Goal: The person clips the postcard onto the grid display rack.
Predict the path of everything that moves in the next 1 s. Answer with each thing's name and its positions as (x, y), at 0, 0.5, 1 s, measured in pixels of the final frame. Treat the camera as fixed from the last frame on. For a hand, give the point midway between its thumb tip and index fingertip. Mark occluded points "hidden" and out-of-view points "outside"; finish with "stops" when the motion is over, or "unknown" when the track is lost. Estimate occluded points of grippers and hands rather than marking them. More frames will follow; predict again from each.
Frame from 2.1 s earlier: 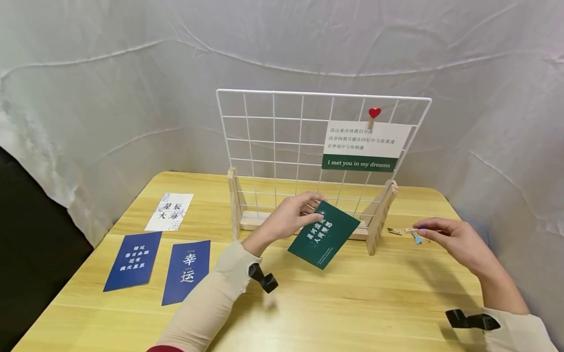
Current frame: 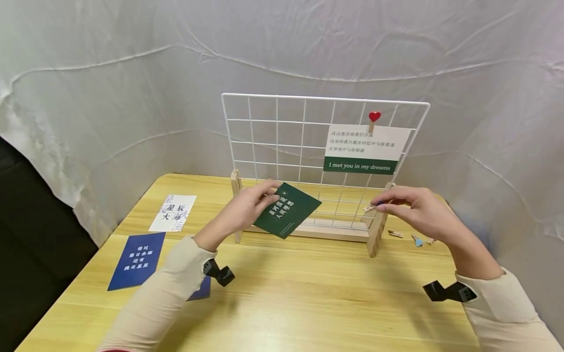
dark green postcard: (287, 210) (272, 208) (271, 195)
wooden clip with dark blue heart: (371, 208) (366, 200) (358, 192)
left hand: (282, 194) (270, 190) (267, 188)
right hand: (377, 207) (372, 199) (366, 192)

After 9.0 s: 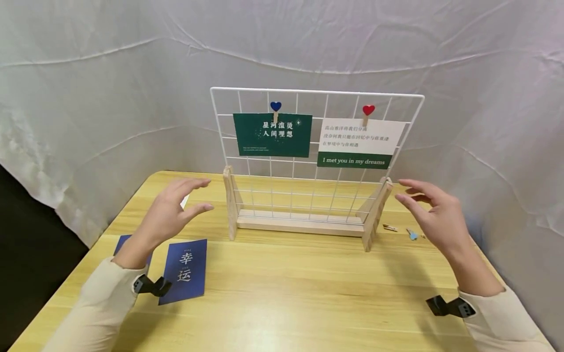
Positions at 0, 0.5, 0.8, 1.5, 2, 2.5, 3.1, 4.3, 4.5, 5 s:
blue postcard with two large characters 幸运: (184, 271) (184, 271) (184, 271) (184, 271) (184, 271) (184, 271) (185, 271) (187, 273) (188, 272) (196, 276)
left hand: (212, 194) (202, 213) (198, 221) (196, 236) (195, 243) (193, 251) (193, 253) (197, 250) stops
right hand: (400, 189) (408, 203) (409, 207) (417, 216) (422, 223) (425, 225) (425, 229) (429, 236) stops

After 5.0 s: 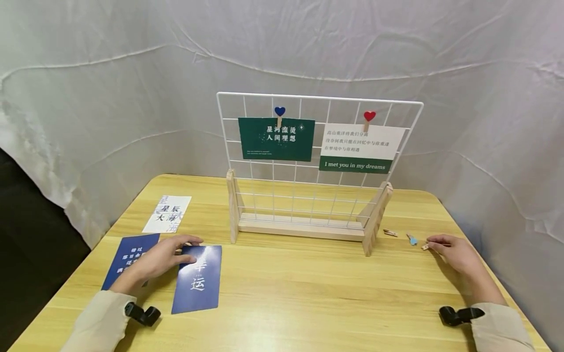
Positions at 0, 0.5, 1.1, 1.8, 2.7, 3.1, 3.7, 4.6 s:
blue postcard with two large characters 幸运: (197, 278) (209, 278) (215, 275) (223, 268) (253, 240) (263, 230) (282, 221) (301, 212)
wooden clip with purple heart: (426, 246) (428, 248) (428, 246) (429, 245) (428, 230) (425, 224) (422, 219) (412, 214)
left hand: (202, 249) (205, 252) (213, 249) (227, 238) (250, 216) (260, 208) (277, 198) (298, 192)
right hand: (430, 241) (431, 247) (432, 248) (433, 249) (430, 232) (431, 224) (427, 219) (419, 213)

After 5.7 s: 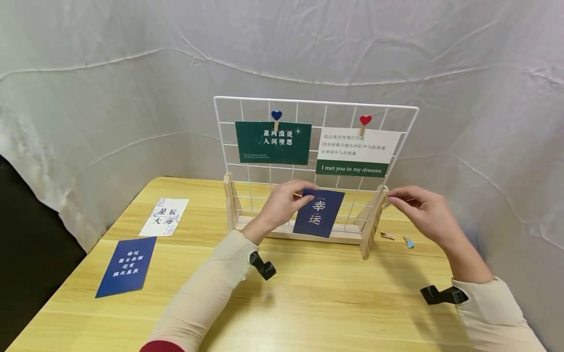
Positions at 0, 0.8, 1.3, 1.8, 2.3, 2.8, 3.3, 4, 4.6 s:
blue postcard with two large characters 幸运: (318, 213) (333, 211) (336, 209) stops
wooden clip with purple heart: (388, 197) (366, 190) (356, 187) (349, 186) (346, 186) stops
left hand: (317, 193) (332, 192) stops
right hand: (390, 198) (372, 188) (361, 181) (353, 178) (351, 179) stops

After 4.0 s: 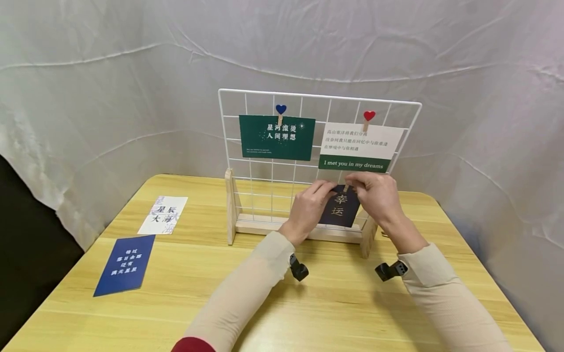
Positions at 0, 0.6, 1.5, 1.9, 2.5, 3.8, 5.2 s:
left hand: (337, 188) (338, 189) (337, 190) (330, 191) (320, 196) (265, 216) (192, 211)
right hand: (351, 179) (350, 179) (368, 183) (380, 186) (390, 194) (404, 211) (412, 223)

